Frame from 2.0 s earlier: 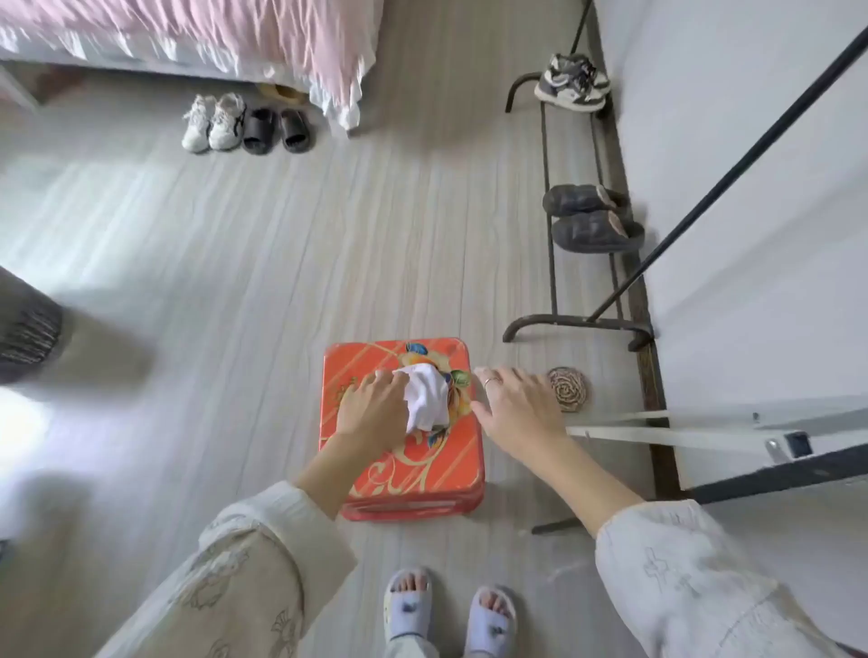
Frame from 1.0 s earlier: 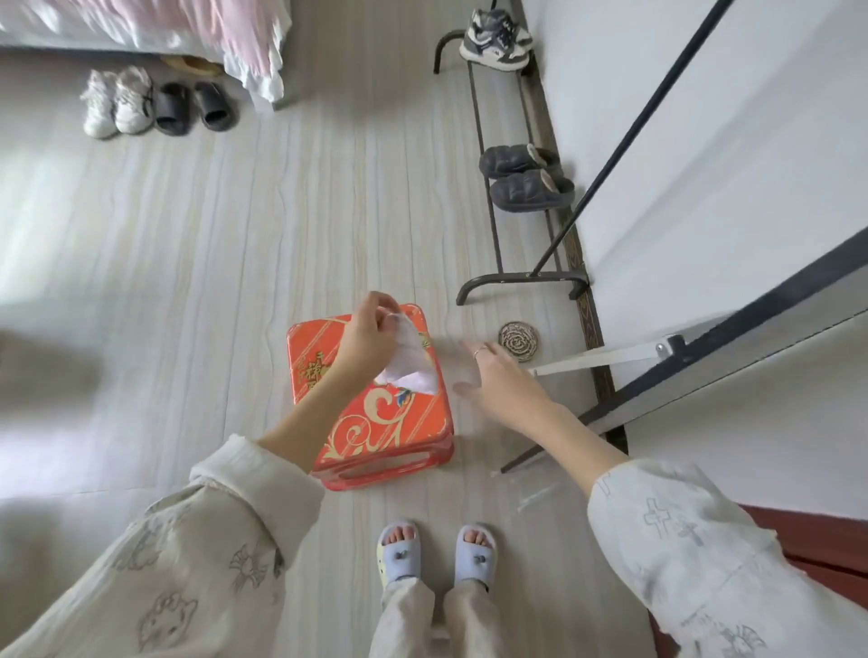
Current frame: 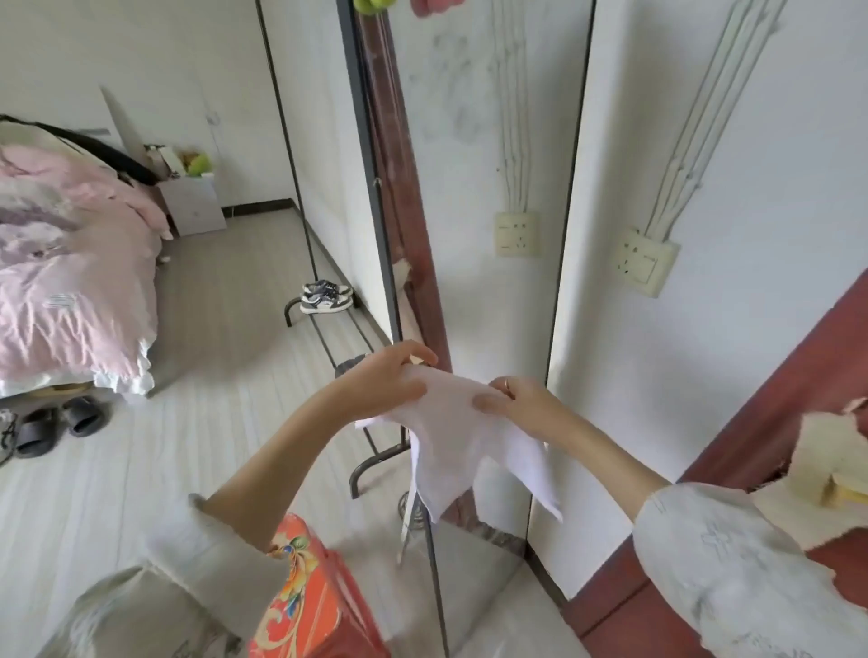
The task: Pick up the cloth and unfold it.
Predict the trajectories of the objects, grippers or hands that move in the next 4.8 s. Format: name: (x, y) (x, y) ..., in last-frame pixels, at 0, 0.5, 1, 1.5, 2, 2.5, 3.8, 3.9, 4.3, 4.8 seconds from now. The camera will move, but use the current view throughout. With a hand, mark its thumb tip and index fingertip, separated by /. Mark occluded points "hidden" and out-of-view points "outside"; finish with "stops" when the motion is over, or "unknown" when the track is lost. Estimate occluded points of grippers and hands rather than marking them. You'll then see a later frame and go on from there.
white cloth: (458, 437) (501, 403) (476, 365) (481, 350) (499, 350) (538, 355) (512, 318) (522, 308) (548, 274) (573, 254)
left hand: (424, 386)/(440, 362) (457, 337)/(448, 344) (500, 322)/(461, 311) (472, 325)/(480, 312) (454, 287)/(480, 278) (525, 307)/(520, 327) (496, 263)/(505, 258) (509, 265)/(518, 256) (521, 218)/(535, 206) (530, 257)/(575, 225)
right hand: (470, 399)/(493, 412) (524, 360)/(544, 372) (552, 268)/(481, 318) (521, 299)/(512, 302) (518, 310)/(503, 332) (519, 314)/(536, 319) (525, 314)/(519, 319) (541, 289)/(518, 297) (553, 281)/(515, 289) (589, 207)/(547, 232)

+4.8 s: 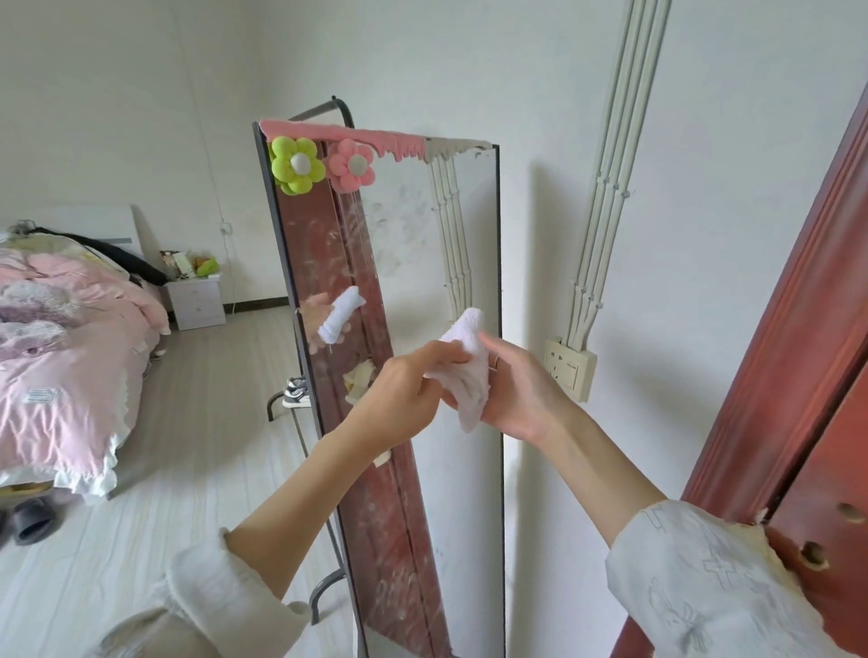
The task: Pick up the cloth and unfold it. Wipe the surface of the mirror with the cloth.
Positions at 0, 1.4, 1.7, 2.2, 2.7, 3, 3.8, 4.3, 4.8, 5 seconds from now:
white cloth: (465, 369) (331, 214) (340, 312) (309, 248) (406, 201) (409, 173) (382, 326) (416, 174) (444, 237) (454, 161)
left hand: (419, 374)/(457, 347) (261, 124)/(283, 123) (254, 122)/(277, 118) (260, 126)/(284, 120) (264, 111)/(280, 118) (264, 114)/(279, 118) stops
right hand: (470, 331)/(445, 349) (335, 217)/(330, 208) (357, 304)/(338, 300) (325, 240)/(308, 237) (420, 200)/(404, 186) (410, 173)/(402, 157) (392, 310)/(376, 322) (426, 169)/(409, 155) (458, 231)/(438, 223) (475, 162)/(466, 159)

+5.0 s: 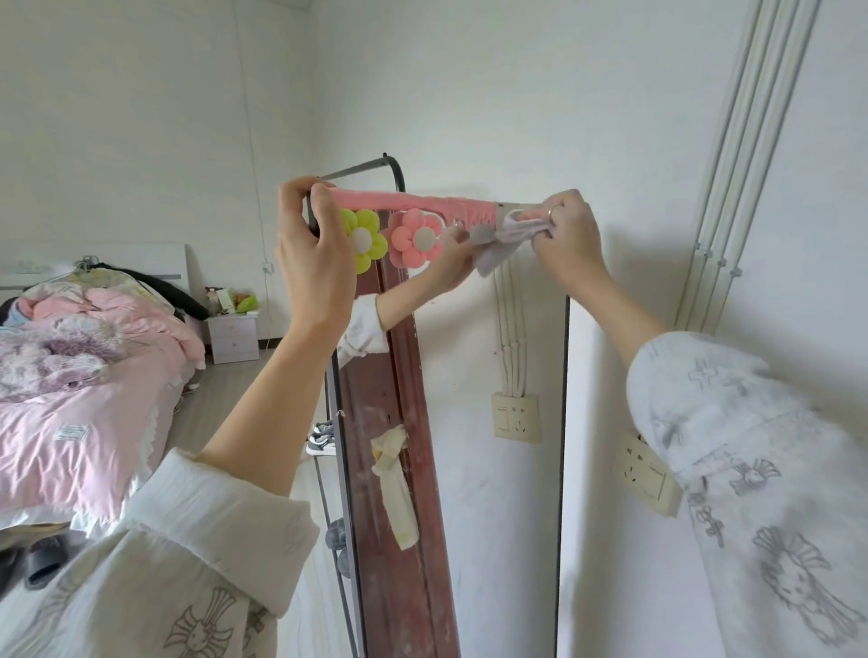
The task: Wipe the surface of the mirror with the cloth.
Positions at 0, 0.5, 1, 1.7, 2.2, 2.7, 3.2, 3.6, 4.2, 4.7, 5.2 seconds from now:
white cloth: (523, 229) (513, 358) (547, 236) (549, 307) (558, 222) (525, 383) (555, 279) (554, 398) (542, 447) (527, 314) (533, 366)
left hand: (314, 190)/(335, 194) (315, 190)/(338, 197) (348, 170)/(354, 198) (367, 171)/(368, 215) (370, 173)/(374, 218) (372, 173)/(372, 215) (370, 177)/(374, 221) (374, 175)/(374, 216) (374, 177)/(376, 219) (316, 201)/(309, 189) (319, 265)/(340, 282)
right hand: (550, 232)/(537, 227) (520, 354)/(502, 358) (567, 241)/(537, 237) (558, 311)/(543, 304) (565, 228)/(551, 211) (519, 372)/(504, 369) (571, 285)/(558, 274) (564, 396)/(556, 394) (560, 446)/(545, 446) (539, 321)/(530, 309) (547, 372)/(541, 357)

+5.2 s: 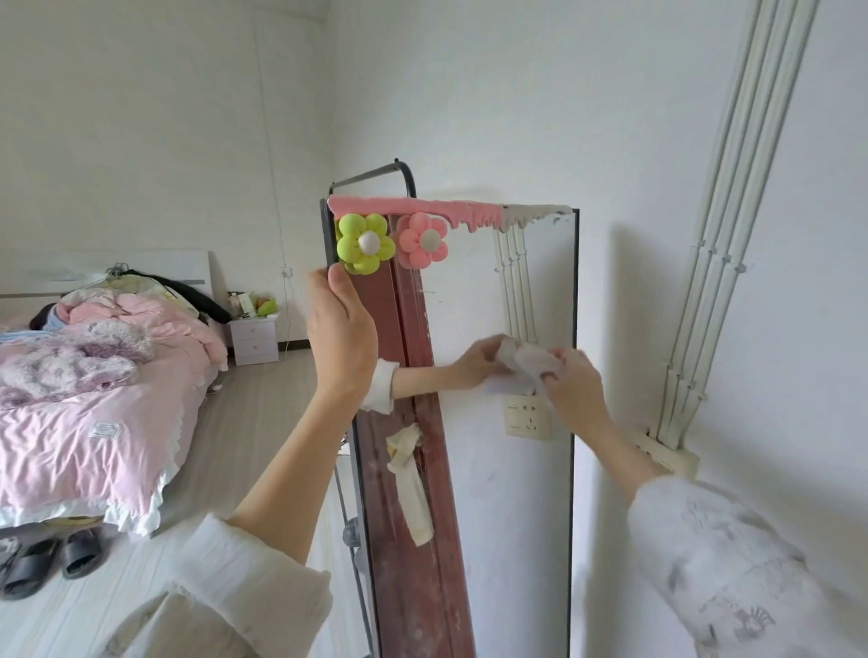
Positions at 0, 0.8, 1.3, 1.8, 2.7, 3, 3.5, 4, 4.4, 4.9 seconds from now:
white cloth: (538, 364) (530, 392) (459, 443) (487, 335) (415, 335) (386, 498) (462, 328) (398, 311) (383, 454) (441, 462)
left hand: (329, 268)/(349, 283) (333, 292)/(354, 318) (329, 292)/(350, 318) (338, 318)/(351, 343) (345, 317)/(360, 346) (340, 320)/(354, 305) (345, 323)/(363, 337) (342, 326)/(382, 321) (338, 332)/(349, 334) (354, 380)/(369, 415)
right hand: (552, 370)/(546, 355) (534, 389)/(525, 390) (468, 451)/(449, 433) (488, 341)/(483, 322) (408, 339)/(411, 320) (401, 487)/(395, 487) (459, 324)/(461, 325) (401, 322)/(390, 280) (386, 452)/(357, 431) (437, 459)/(427, 447)

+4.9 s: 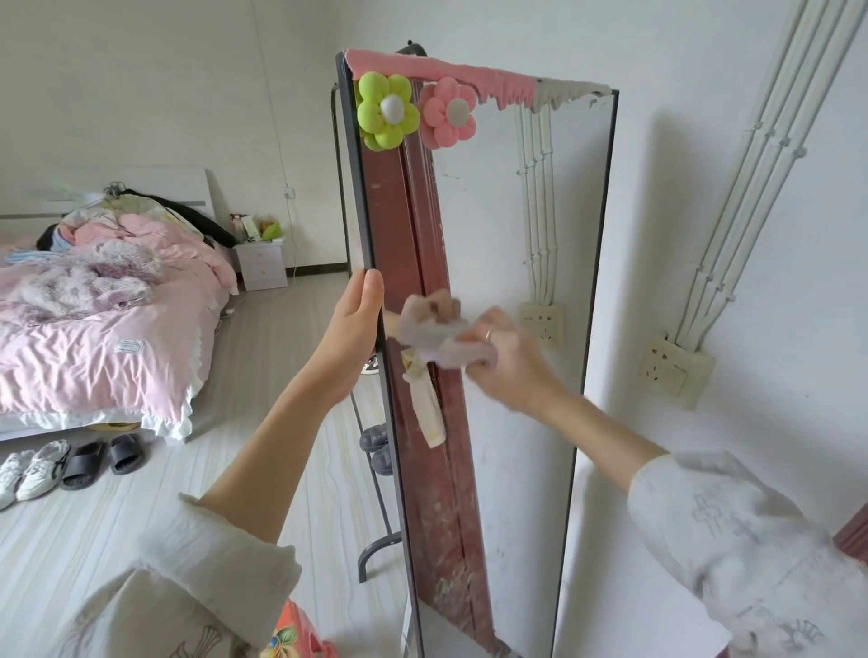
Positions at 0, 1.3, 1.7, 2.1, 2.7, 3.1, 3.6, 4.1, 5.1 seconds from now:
white cloth: (465, 353) (437, 470) (416, 380) (421, 518) (467, 413) (475, 467) (443, 521) (515, 313) (480, 444)
left hand: (381, 268)/(396, 303) (376, 283)/(380, 313) (378, 283)/(382, 316) (375, 284)/(391, 302) (380, 310)/(386, 336) (385, 325)/(391, 354) (386, 353)/(394, 380) stops
right hand: (462, 350)/(451, 340) (458, 467)/(446, 462) (431, 378)/(415, 362) (442, 501)/(438, 501) (467, 414)/(461, 410) (489, 469)/(476, 455) (458, 509)/(445, 503) (526, 320)/(512, 312) (487, 449)/(477, 446)

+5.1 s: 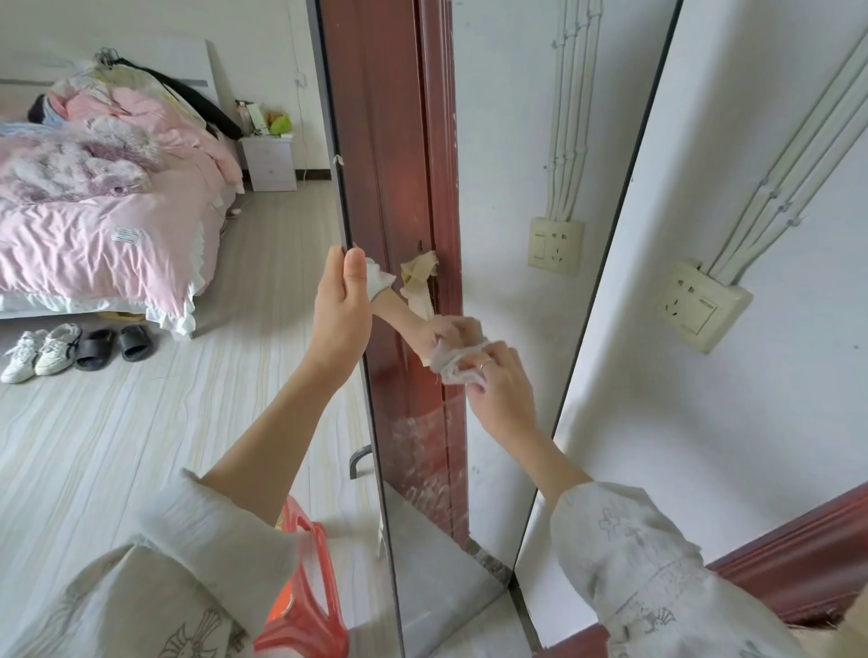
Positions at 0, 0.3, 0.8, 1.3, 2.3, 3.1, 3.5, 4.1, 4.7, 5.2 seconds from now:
white cloth: (465, 366) (521, 327) (533, 274) (529, 322) (586, 210) (534, 366) (605, 224) (575, 337) (553, 394) (583, 311)
left hand: (353, 245)/(361, 282) (359, 249)/(369, 285) (355, 249)/(371, 281) (355, 248)/(374, 281) (351, 247)/(370, 283) (356, 251)/(374, 285) (354, 251)/(374, 285) (356, 252)/(375, 288) (357, 252)/(373, 287) (355, 317)/(379, 341)
right hand: (472, 371)/(462, 368) (538, 336)/(528, 325) (543, 286)/(533, 276) (545, 326)/(533, 317) (599, 237)/(586, 197) (553, 380)/(541, 360) (628, 241)/(624, 217) (584, 359)/(581, 340) (554, 394)/(543, 389) (596, 332)/(589, 311)

